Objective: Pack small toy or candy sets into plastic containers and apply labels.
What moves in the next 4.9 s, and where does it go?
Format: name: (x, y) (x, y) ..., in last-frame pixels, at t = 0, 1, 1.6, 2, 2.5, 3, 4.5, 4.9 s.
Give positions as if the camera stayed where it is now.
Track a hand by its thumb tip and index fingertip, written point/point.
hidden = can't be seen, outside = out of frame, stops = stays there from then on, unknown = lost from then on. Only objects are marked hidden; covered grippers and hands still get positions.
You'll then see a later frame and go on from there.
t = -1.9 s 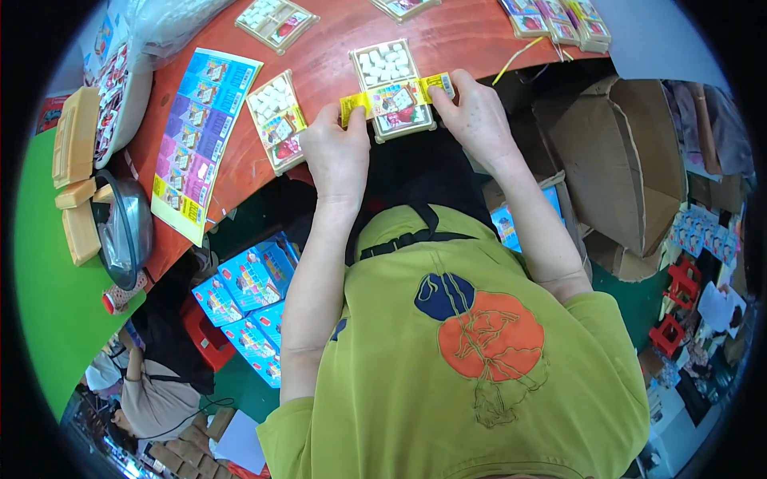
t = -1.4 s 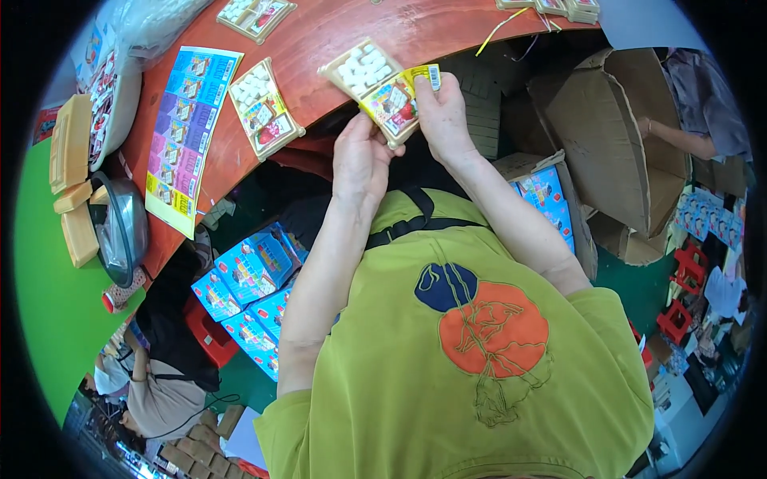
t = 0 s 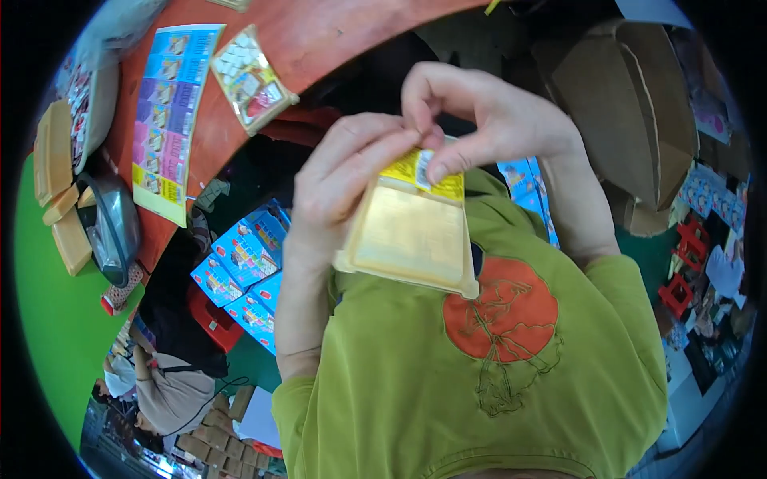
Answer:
clear-lidded plastic candy box: (410, 222) (284, 81) hidden hidden hidden outside outside outside
clear-lidded plastic candy box: (253, 79) (249, 61) hidden hidden hidden outside outside outside
yellow label strip: (422, 171) (291, 80) hidden hidden hidden hidden hidden outside
left hand: (415, 183)/(416, 134) (274, 94)/(242, 91) (388, 21)/(374, 6) (393, 27)/(387, 13) (389, 25)/(384, 17) stops
right hand: (431, 183)/(433, 144) (279, 69)/(288, 49) unknown

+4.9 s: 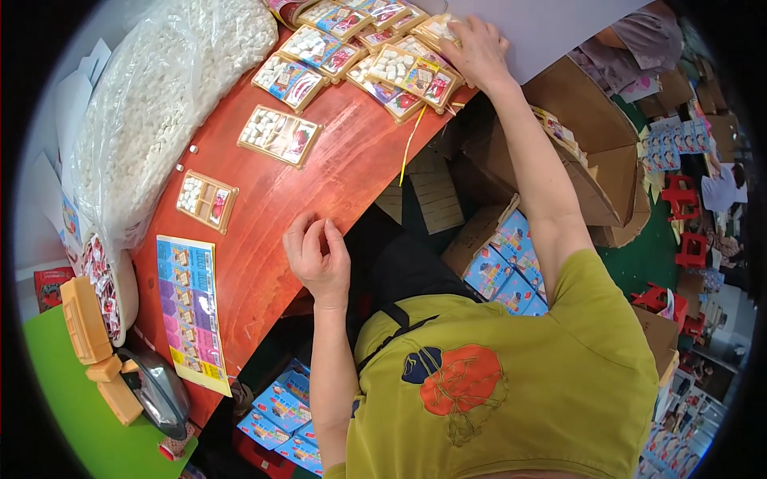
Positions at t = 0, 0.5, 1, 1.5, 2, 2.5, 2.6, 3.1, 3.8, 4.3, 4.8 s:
clear-lidded plastic candy box: (415, 74) (420, 62) (413, 56) (416, 62) stops
clear-lidded plastic candy box: (278, 135) (278, 135) (278, 135) (278, 135) (281, 153) (286, 177) stops
left hand: (327, 223)/(323, 223) (329, 224)/(324, 221) (329, 224)/(325, 221) (330, 223)/(325, 222) (288, 282)/(284, 282) (222, 389)/(229, 387) (229, 381)/(233, 378) (247, 373)/(247, 365) (242, 373)/(237, 367) stops
right hand: (440, 45)/(451, 22) (426, 88)/(437, 61) (409, 80)/(419, 53) (365, 123)/(364, 100) (298, 181)/(303, 147) (239, 309)/(216, 296) (232, 340)/(213, 333) (241, 363)/(236, 361) (238, 366)/(236, 362) stops

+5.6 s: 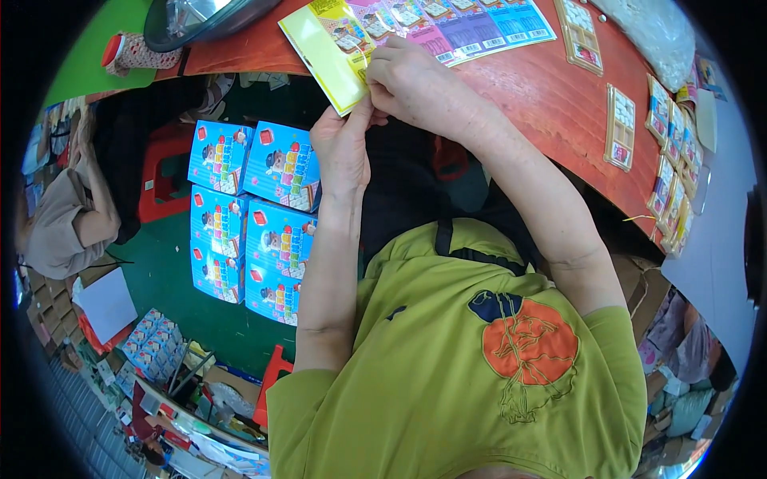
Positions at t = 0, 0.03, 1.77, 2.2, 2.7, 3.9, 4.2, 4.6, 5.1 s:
clear-lidded plastic candy box: (621, 127) (621, 127) (621, 127) (621, 127) (621, 127) (621, 127) (620, 130) (606, 174) (590, 178)
sheet of colorful sticker labels: (411, 22) (410, 21) (428, 7) stops
yellow label strip: (346, 38) (345, 38) (612, 130) (600, 138) (618, 185) (620, 130) (616, 132) (597, 175) (590, 186)
left hand: (364, 94)/(369, 84) (363, 94)/(368, 84) (551, 43)/(558, 77) (593, 116)/(588, 116) (593, 146)/(588, 151) (593, 112)/(578, 110) (591, 116)/(580, 117) (565, 160)/(551, 158) (567, 175)/(571, 175)
right hand: (373, 87)/(383, 82) (373, 86)/(382, 81) (628, 202)/(636, 190) (647, 229)/(651, 202) (632, 205)/(640, 188) (634, 136)/(634, 127) (623, 137)/(623, 125) (605, 180)/(607, 163) (596, 183)/(598, 167)

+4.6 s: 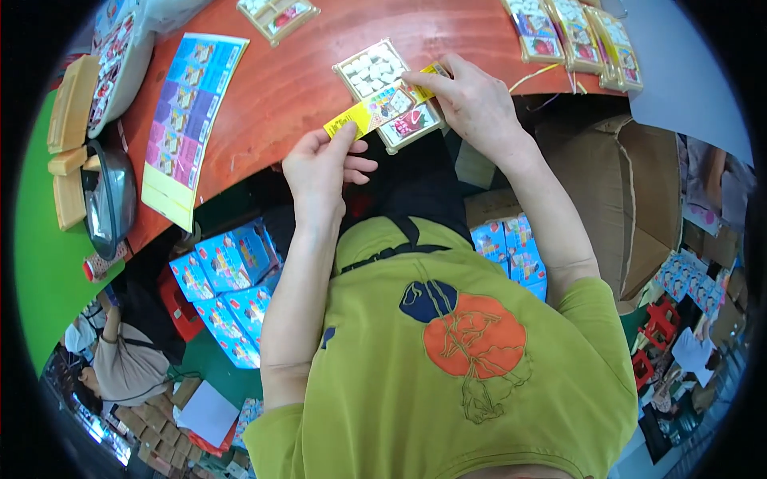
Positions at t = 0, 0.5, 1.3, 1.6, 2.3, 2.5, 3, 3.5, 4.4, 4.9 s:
clear-lidded plastic candy box: (388, 95) (387, 110) (392, 121) (390, 125) (416, 213) (437, 218) (431, 102) (583, 30) (576, 30) (576, 30)
clear-lidded plastic candy box: (277, 13) (277, 13) (277, 13) (277, 13) (277, 13) (277, 13) (277, 13) (277, 13) (279, 8) (315, 32)
yellow label strip: (386, 104) (396, 121) (400, 130) (402, 136) (439, 190) (450, 209) (470, 118) (606, 44) (569, 16) hidden
left hand: (349, 122)/(348, 128) (392, 120)/(404, 113) (396, 136)/(407, 119) (388, 136)/(402, 127) (413, 210)/(430, 197) (422, 213)/(439, 192) (433, 137)/(432, 125) (468, 129)/(458, 81) (321, 32)/(300, 11) (228, 163)/(204, 163)
right hand: (432, 87)/(405, 73) (427, 99)/(401, 87) (435, 111)/(405, 95) (431, 111)/(412, 92) (442, 202)/(440, 199) (452, 212)/(444, 208) (456, 131)/(468, 86) (556, 39)/(597, 29) (366, 44)/(367, 16) (247, 93)/(233, 77)

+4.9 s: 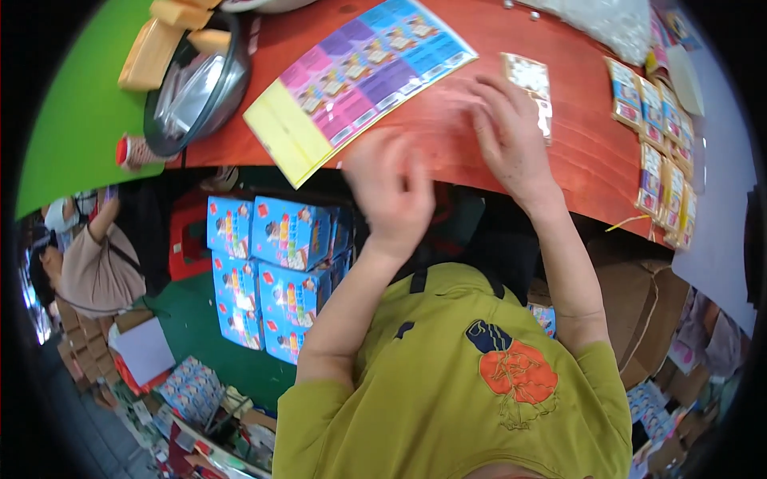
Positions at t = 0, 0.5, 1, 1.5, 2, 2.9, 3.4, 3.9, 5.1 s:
sheet of colorful sticker labels: (355, 81) (346, 110) stops
pink label strip: (314, 103) (314, 103) (312, 128) stops
left hand: (413, 154)/(396, 137) (323, 171)/(333, 167) (328, 175)/(336, 167) stops
right hand: (475, 109)/(473, 86) (360, 143)/(353, 123) (344, 172)/(341, 165) (339, 171)/(340, 166) (340, 168)/(340, 162) stops

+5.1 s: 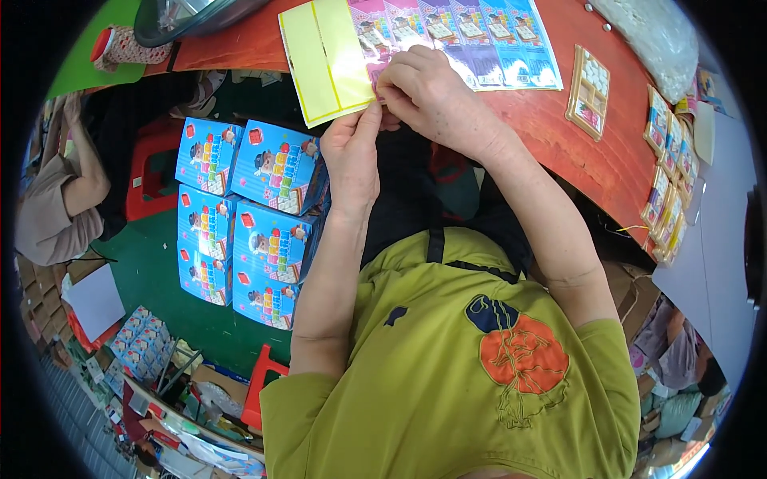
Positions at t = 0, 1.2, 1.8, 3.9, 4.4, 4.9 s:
sheet of colorful sticker labels: (416, 41) (425, 48) (417, 40) (416, 19) (432, 18) (432, 18)
pink label strip: (374, 37) (380, 40) (373, 38) hidden (611, 181) (605, 146)
left hand: (373, 101)/(386, 94) (369, 101)/(377, 94) (375, 98)/(383, 90) (333, 57)/(344, 65) (574, 131)/(560, 105) (579, 112)/(567, 82)

